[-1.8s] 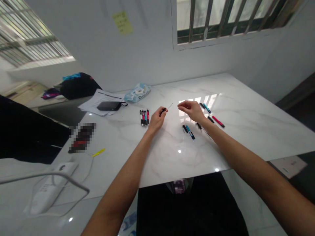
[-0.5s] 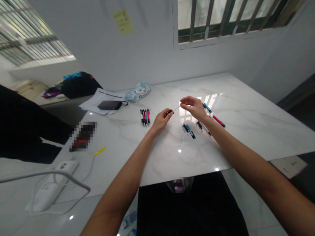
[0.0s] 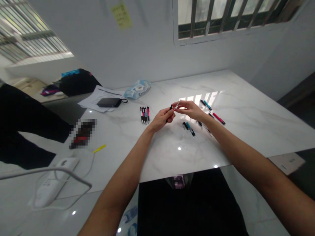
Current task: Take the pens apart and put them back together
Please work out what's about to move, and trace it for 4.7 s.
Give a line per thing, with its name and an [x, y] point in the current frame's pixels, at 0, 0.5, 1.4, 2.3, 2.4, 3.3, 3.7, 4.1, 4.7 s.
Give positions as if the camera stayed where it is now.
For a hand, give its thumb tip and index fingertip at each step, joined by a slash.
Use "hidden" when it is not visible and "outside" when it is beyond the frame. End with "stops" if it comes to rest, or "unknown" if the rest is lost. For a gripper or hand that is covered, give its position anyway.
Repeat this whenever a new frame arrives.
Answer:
red pen: [171, 115] [175, 116] [178, 118] [173, 113] [171, 112] hidden hidden [171, 113] [173, 111]
black pen grip section: [200, 123] [200, 123] [200, 123] [195, 94] [191, 95] [182, 100] [178, 105] [174, 110] [176, 110]
left hand: [176, 109]/[174, 114] [179, 112]/[178, 118] [184, 112]/[181, 117] [177, 105]/[179, 107] [174, 103]/[175, 106] [168, 109]/[168, 114] [169, 110]/[169, 116] [173, 114]/[171, 118] [175, 113]/[173, 117]
right hand: [175, 110]/[172, 107] [176, 112]/[173, 110] [179, 113]/[176, 113] [191, 89]/[189, 92] [188, 93]/[189, 94] [183, 101]/[183, 98] [179, 105]/[179, 102] [174, 111]/[176, 108] [176, 110]/[179, 112]

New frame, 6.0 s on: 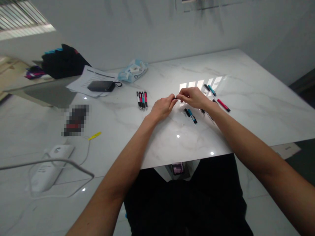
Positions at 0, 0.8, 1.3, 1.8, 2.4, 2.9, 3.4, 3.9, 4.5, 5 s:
red pen: [175, 98] [174, 98] [174, 99] [174, 98] [168, 96] [176, 96] [169, 98] [155, 96] hidden hidden
left hand: [177, 100]/[175, 103] [175, 106]/[174, 100] [175, 106]/[174, 99] [174, 106]/[174, 100] [165, 84]/[165, 79] [161, 84]/[160, 81] [157, 84]/[156, 82] [149, 78]/[150, 79] [154, 84]/[154, 82] [160, 88]/[162, 86]
right hand: [174, 97]/[180, 100] [176, 99]/[178, 99] [176, 96]/[180, 101] [176, 98]/[177, 98] [174, 91]/[176, 92] [185, 97]/[185, 97] [178, 103]/[174, 99] [155, 104]/[156, 101] [188, 111]/[178, 99] [189, 117]/[178, 107]

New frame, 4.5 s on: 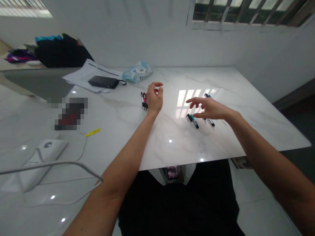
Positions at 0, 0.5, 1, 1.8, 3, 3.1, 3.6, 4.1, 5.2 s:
black pen clip cap: [190, 117] [190, 117] [184, 99] hidden hidden hidden hidden hidden [178, 102]
left hand: [161, 87]/[162, 85] [167, 92]/[169, 90] [187, 101]/[184, 98] [177, 95]/[178, 93] [184, 101]/[182, 101] [184, 101]/[182, 100] [185, 103]/[182, 100] stops
right hand: [192, 116]/[183, 104] [191, 121]/[182, 111] [185, 107]/[179, 94] [186, 111]/[184, 113] [183, 101]/[183, 99] [183, 101]/[183, 99] [182, 99]/[184, 103] [182, 100]/[183, 101] [182, 100]/[185, 107]

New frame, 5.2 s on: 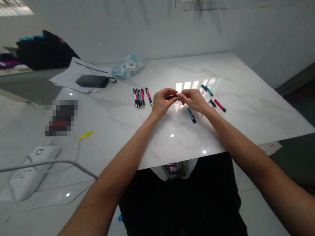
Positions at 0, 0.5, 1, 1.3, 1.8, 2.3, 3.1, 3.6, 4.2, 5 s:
blue pen barrel: [191, 115] [191, 115] [191, 115] [191, 115] [188, 104] [180, 102] [175, 94] [168, 91] [170, 91] [169, 95]
black pen clip cap: [172, 97] [173, 96] [171, 88] [170, 87] [176, 92] [178, 92] [175, 92] [168, 88] stops
left hand: [181, 97]/[176, 95] [182, 99]/[177, 94] [178, 90]/[173, 87] [175, 90]/[172, 88] [182, 97]/[178, 94] [183, 98]/[181, 95] [177, 96]/[177, 92] [169, 92]/[170, 88] [172, 92]/[172, 88] [174, 92]/[172, 89]
right hand: [175, 94]/[180, 101] [177, 94]/[182, 100] [177, 95]/[179, 101] [188, 113]/[179, 100] [190, 115]/[180, 96] [187, 116]/[182, 102] [183, 92]/[179, 93] [197, 86]/[192, 86] [208, 123]/[205, 122] [180, 124]/[176, 124]

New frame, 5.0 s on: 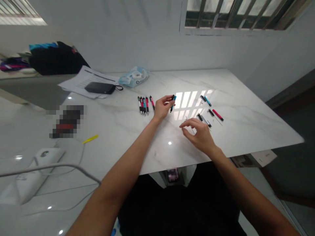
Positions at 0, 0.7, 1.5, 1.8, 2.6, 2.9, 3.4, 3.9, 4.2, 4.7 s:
blue pen barrel: [173, 104] [171, 103] [181, 112] [179, 109] [176, 106] [177, 108] [176, 107] [172, 115] stops
black pen clip cap: [173, 97] [171, 97] [181, 105] [178, 102] [175, 100] [177, 102] [175, 101] [173, 108] stops
thin pen refill: [191, 126] [191, 126] [191, 126] [191, 126] [187, 100] [188, 88] [178, 93] [178, 103] stops
left hand: [177, 101]/[175, 98] [173, 100]/[173, 96] [185, 110]/[184, 107] [182, 106]/[181, 103] [180, 104]/[177, 101] [181, 106]/[180, 103] [180, 104]/[177, 102] [175, 112]/[177, 108] stops
right hand: [183, 130]/[179, 130] [161, 152]/[159, 156] [184, 101]/[184, 101] [189, 117]/[191, 118] [190, 103]/[188, 102] [184, 93]/[184, 93] [185, 114]/[186, 114] [186, 101]/[184, 99] [184, 96]/[183, 95] [183, 97]/[183, 96]

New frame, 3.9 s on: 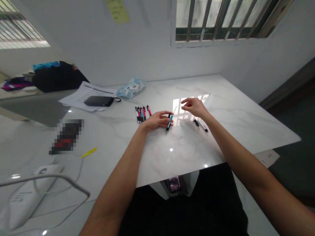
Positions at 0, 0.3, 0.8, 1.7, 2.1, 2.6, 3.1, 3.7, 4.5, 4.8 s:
blue pen barrel: [169, 123] [170, 124] [169, 124] [171, 127] [171, 126] [162, 113] [162, 114] [162, 114] [167, 114] [168, 114]
thin pen refill: [174, 111] [175, 112] [176, 111] [176, 114] [176, 115] [169, 105] [171, 109] [171, 111] hidden hidden
black pen grip section: [196, 123] hidden hidden hidden [177, 105] [177, 106] [179, 104] [177, 108] [175, 111] [174, 112]
left hand: [172, 120]/[173, 116] [172, 122]/[173, 117] [172, 122]/[174, 117] [172, 126]/[176, 114] [172, 124]/[175, 110] [167, 109]/[168, 113] [168, 111]/[167, 116] [169, 113]/[168, 115] [172, 114]/[173, 114] [172, 114]/[173, 115]
right hand: [182, 108]/[180, 106] [179, 104]/[179, 102] [178, 105]/[179, 103] [171, 122]/[168, 122] [176, 108]/[176, 107] [179, 107]/[178, 103] [182, 102]/[181, 104] [179, 107]/[178, 106] [175, 110]/[177, 110] [175, 110]/[177, 112]

